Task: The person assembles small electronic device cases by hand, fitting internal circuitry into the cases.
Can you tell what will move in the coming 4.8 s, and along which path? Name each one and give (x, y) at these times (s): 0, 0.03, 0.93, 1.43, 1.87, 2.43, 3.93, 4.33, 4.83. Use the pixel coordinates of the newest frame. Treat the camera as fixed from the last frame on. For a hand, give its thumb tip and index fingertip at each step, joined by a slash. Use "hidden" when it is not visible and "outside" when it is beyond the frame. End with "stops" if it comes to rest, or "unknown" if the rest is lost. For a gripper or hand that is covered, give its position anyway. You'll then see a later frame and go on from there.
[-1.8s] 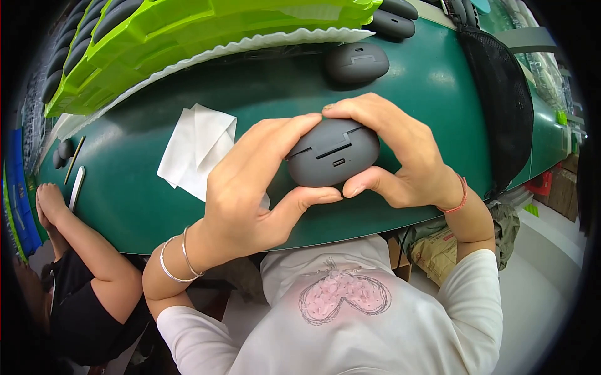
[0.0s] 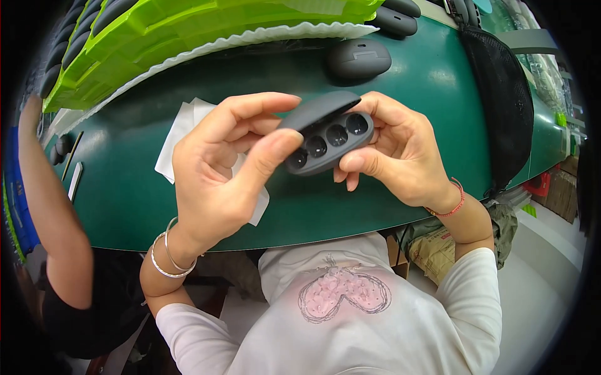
dark gray earbud charging case: (326, 134) (327, 135) (333, 139) (323, 127) (324, 136) (329, 153) (331, 189) (322, 149) (333, 141)
left hand: (301, 144)/(294, 104) (295, 139)/(290, 104) (306, 148)/(311, 125) (294, 119)/(304, 115) (279, 117)/(303, 125) (277, 124)/(304, 159) (309, 175)/(310, 156) (294, 143)/(291, 122) (309, 164)/(295, 95)
right hand: (346, 161)/(334, 124) (345, 163)/(333, 125) (344, 140)/(332, 122) (365, 92)/(330, 151) (369, 96)/(327, 161) (362, 114)/(327, 186) (338, 183)/(327, 159) (336, 200)/(317, 112) (338, 179)/(334, 86)

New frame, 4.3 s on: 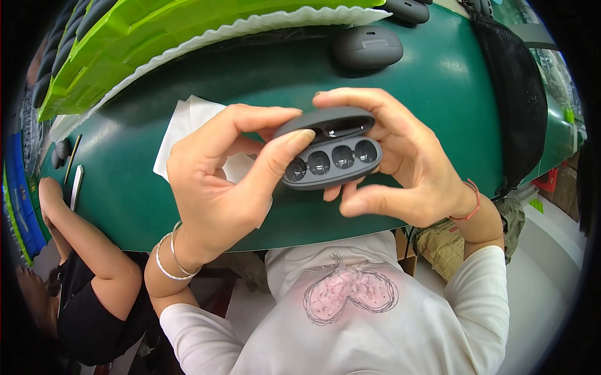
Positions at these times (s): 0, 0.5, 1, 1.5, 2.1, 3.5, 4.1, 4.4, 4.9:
dark gray earbud charging case: (329, 149) (341, 141) (340, 147) (344, 138) (346, 134) (357, 164) (345, 153) (339, 168) (334, 163)
left hand: (298, 142)/(293, 118) (313, 168)/(297, 88) (312, 161)/(306, 102) (274, 121)/(285, 88) (276, 126)/(283, 75) (332, 207)/(325, 125) (305, 153)/(289, 94) (309, 165)/(305, 97) (328, 181)/(326, 133)
right hand: (344, 206)/(323, 106) (346, 182)/(341, 77) (346, 193)/(343, 82) (350, 177)/(347, 73) (357, 157)/(348, 65) (363, 241)/(348, 118) (347, 202)/(339, 81) (342, 220)/(336, 83) (344, 209)/(336, 83)

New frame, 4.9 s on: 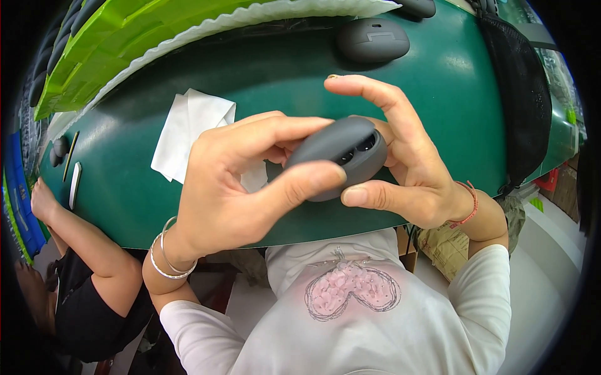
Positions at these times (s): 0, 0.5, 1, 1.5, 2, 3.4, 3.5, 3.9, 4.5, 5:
dark gray earbud charging case: (336, 158) (333, 162) (331, 164) (330, 157) (330, 166) (351, 135) (355, 134) (349, 136) (349, 129) (347, 113)
left hand: (330, 178)/(328, 127) (296, 120)/(324, 123) (293, 119)/(323, 128) (279, 121)/(312, 119) (297, 141)/(319, 125) (318, 152)/(318, 113) (319, 152)/(316, 111) (317, 154)/(313, 106) (297, 132)/(312, 102) (314, 127)/(325, 118)
right hand: (347, 207)/(338, 76) (355, 214)/(331, 90) (350, 221)/(330, 90) (338, 209)/(322, 95) (335, 210)/(315, 111) (348, 170)/(339, 107) (360, 166)/(341, 105) (363, 143)/(335, 108) (362, 136)/(334, 104) (349, 167)/(341, 98)

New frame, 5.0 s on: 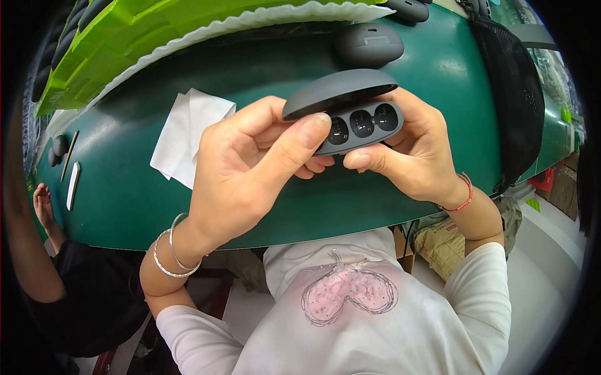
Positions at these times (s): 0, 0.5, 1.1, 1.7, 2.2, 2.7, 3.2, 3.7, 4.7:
dark gray earbud charging case: (344, 112) (358, 125) (345, 121) (346, 133) (345, 128) (345, 121) (343, 134) hidden hidden
left hand: (313, 125)/(323, 118) (274, 125)/(305, 98) (320, 143)/(311, 92) (327, 177)/(320, 98) (325, 159)/(327, 87) (328, 165)/(310, 85) (333, 175)/(307, 83) (327, 160)/(339, 131) (343, 168)/(294, 183)
right hand: (347, 164)/(338, 98) (353, 166)/(346, 114) (363, 145)/(340, 86) (371, 145)/(341, 95) (358, 153)/(338, 91) (387, 85)/(331, 123) (379, 119)/(332, 109) unknown

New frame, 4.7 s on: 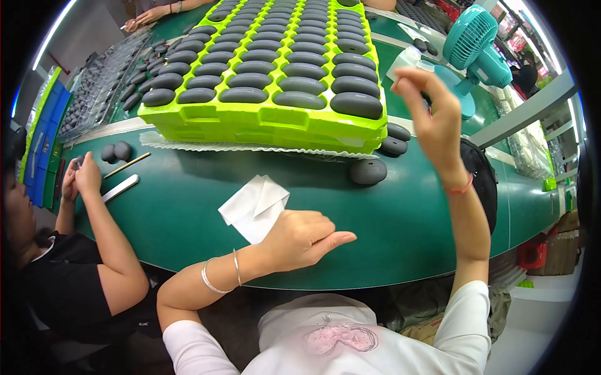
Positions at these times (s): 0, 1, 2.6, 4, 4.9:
gray lidded case insert with red circuit board: hidden hidden (329, 203) (340, 221) (341, 214)
left hand: (346, 239)/(318, 244) (180, 104)/(170, 97) (333, 210)/(349, 191) (333, 217)/(342, 196) (322, 195)/(339, 194)
right hand: (404, 87)/(399, 76) (324, 221)/(320, 214) (356, 214)/(351, 212) (350, 232)/(351, 219) (355, 232)/(356, 218)

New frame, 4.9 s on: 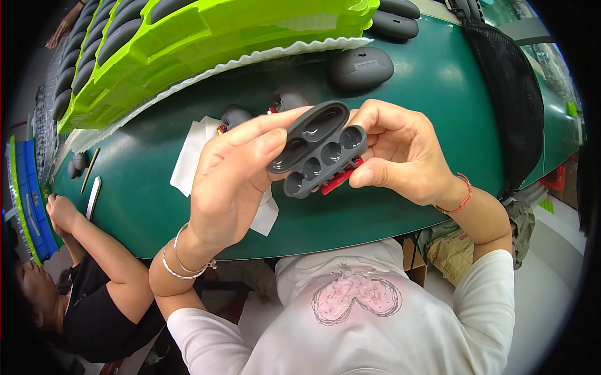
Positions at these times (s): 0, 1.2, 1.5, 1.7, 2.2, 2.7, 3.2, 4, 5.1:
gray lidded case insert with red circuit board: (319, 152) (334, 162) (335, 144) (331, 149) (329, 154) (335, 161) (335, 159) (323, 142) (301, 126)
left hand: (271, 131)/(313, 113) (297, 177)/(318, 125) (319, 174)/(311, 106) (309, 169)/(319, 123) (292, 163)/(311, 121) (294, 166)/(310, 128) (301, 158)/(307, 112) (309, 175)/(295, 103) (312, 166)/(285, 100)
right hand: (351, 179)/(349, 151) (364, 193)/(368, 165) (356, 162)/(364, 141) (353, 160)/(345, 125) (345, 191)/(347, 123) (352, 202)/(352, 125) (352, 200)/(351, 131) (356, 172)/(353, 151) unknown

